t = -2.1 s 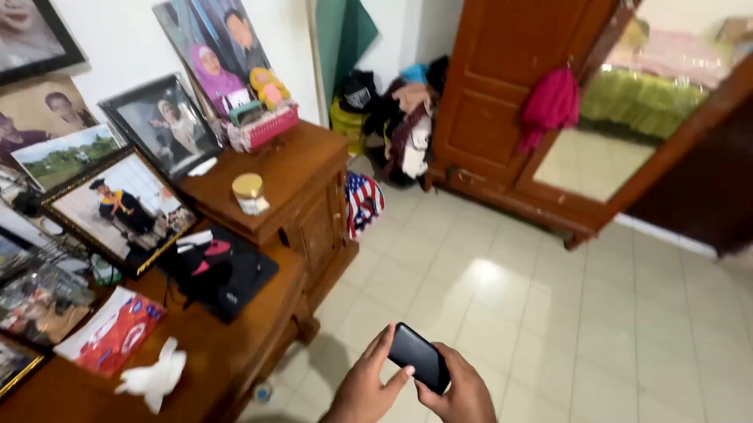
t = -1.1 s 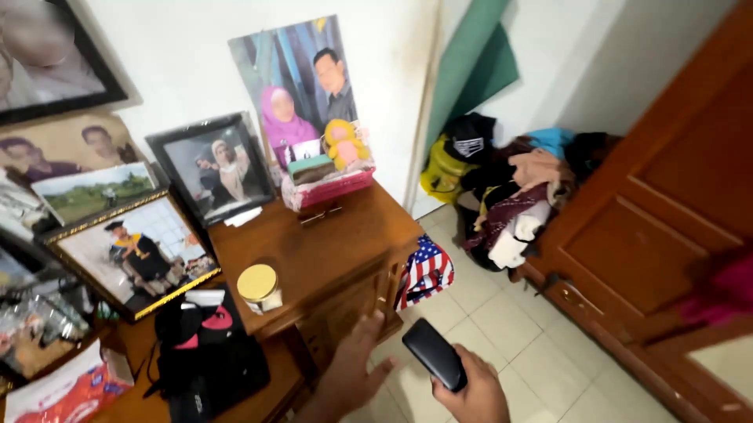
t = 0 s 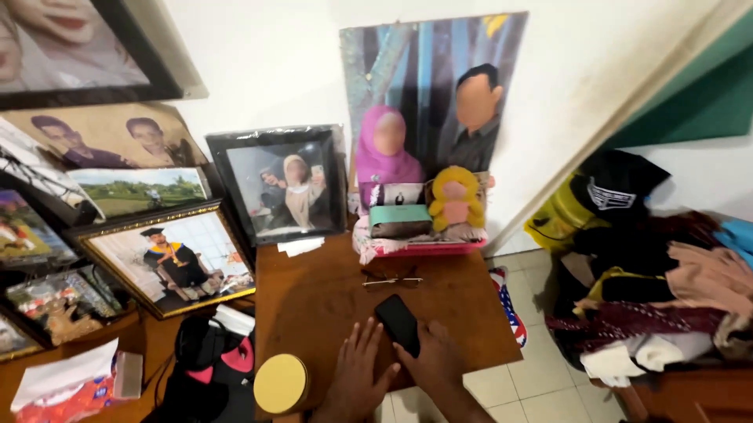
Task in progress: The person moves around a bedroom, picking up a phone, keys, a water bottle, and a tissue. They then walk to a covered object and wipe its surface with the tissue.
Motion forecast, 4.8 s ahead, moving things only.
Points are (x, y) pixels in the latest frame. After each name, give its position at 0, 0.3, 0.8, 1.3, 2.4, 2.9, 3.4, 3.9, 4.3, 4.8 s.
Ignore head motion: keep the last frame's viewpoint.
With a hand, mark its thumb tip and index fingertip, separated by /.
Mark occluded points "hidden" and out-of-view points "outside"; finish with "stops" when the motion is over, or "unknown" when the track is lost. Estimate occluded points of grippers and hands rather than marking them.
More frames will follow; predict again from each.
black phone: (398, 323) (389, 314) (399, 297) (387, 300) stops
left hand: (397, 365)/(381, 326) (399, 346)/(379, 312) (417, 337)/(393, 308) (411, 342)/(368, 310) unknown
right hand: (397, 345)/(417, 327) (391, 334)/(406, 307) (414, 312)/(408, 281) (408, 316)/(396, 277) outside unknown

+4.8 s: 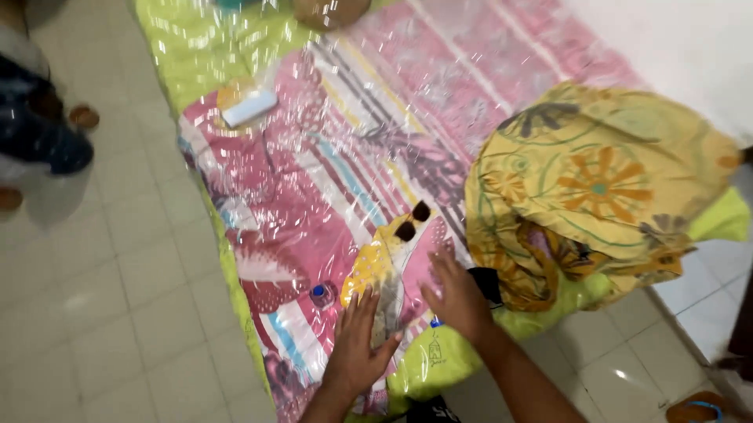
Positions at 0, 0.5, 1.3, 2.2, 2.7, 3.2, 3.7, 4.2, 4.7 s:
dark sunglasses: (412, 221) (416, 216) (403, 241) outside outside outside outside hidden hidden
left hand: (399, 332)/(376, 292) (391, 297)/(367, 273) (358, 331)/(326, 303) outside outside outside outside unknown
right hand: (421, 283)/(427, 253) (403, 227)/(401, 205) (403, 244)/(405, 243) outside outside outside unknown

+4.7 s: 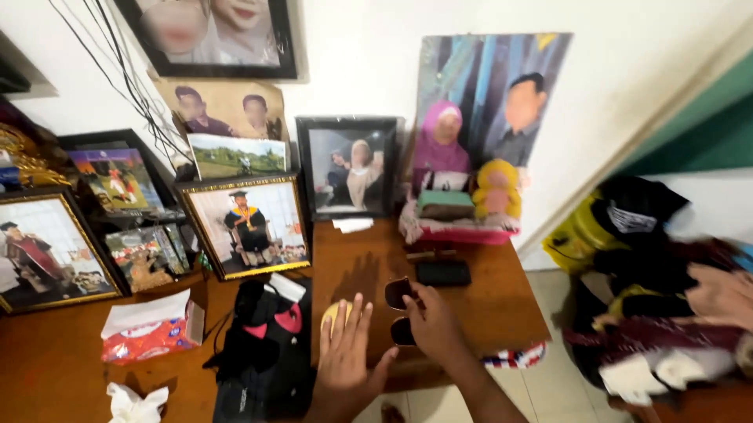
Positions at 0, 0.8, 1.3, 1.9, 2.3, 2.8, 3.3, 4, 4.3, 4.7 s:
dark sunglasses: (400, 311) (379, 276) (375, 271) stops
left hand: (393, 349)/(369, 303) (398, 318)/(368, 285) (406, 322)/(383, 282) outside/(459, 400) outside outside unknown
right hand: (408, 298)/(404, 285) (387, 263)/(387, 254) (414, 303)/(420, 272) outside outside outside unknown

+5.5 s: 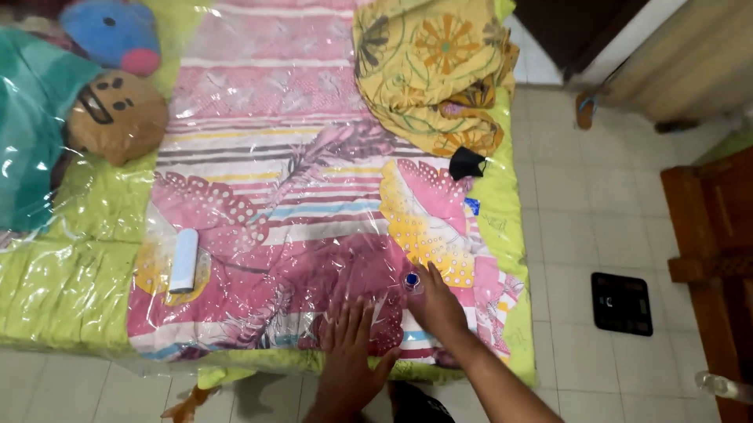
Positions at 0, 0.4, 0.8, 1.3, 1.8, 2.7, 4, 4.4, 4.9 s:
small water bottle with blue cap: (413, 282) (408, 283) (415, 278) (461, 360) outside outside outside outside outside
left hand: (398, 351)/(368, 305) (396, 340)/(372, 301) (397, 340)/(378, 297) (418, 379)/(421, 326) outside outside outside outside outside
right hand: (398, 297)/(416, 262) (405, 292)/(409, 266) (408, 291)/(414, 264) (450, 379)/(467, 348) outside outside outside outside outside

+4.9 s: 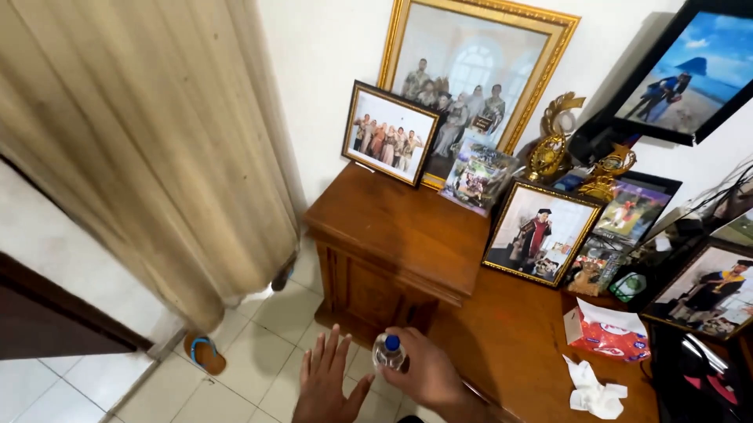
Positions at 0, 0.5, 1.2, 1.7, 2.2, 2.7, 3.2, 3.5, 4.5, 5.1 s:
small water bottle with blue cap: (389, 350) (420, 271) (441, 245) (436, 234) (436, 234) hidden hidden hidden hidden hidden
left hand: (370, 375)/(348, 336) (375, 296)/(363, 267) (399, 240)/(395, 221) (400, 244)/(416, 225) (426, 339)/(462, 324) outside outside outside unknown
right hand: (380, 366)/(387, 333) (413, 279)/(425, 260) (434, 252)/(453, 239) (423, 269)/(452, 266) (432, 364)/(470, 374) outside outside outside unknown

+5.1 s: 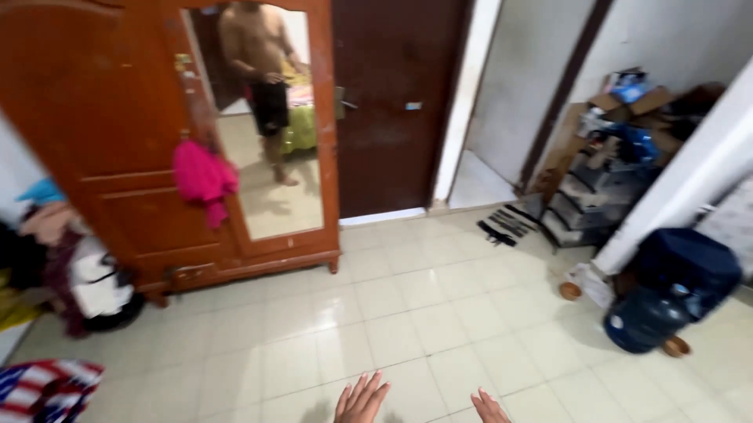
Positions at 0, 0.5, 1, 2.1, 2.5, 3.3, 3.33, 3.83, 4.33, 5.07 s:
left hand: outside/(390, 384) (507, 378)/(510, 359) outside outside outside outside outside outside outside outside

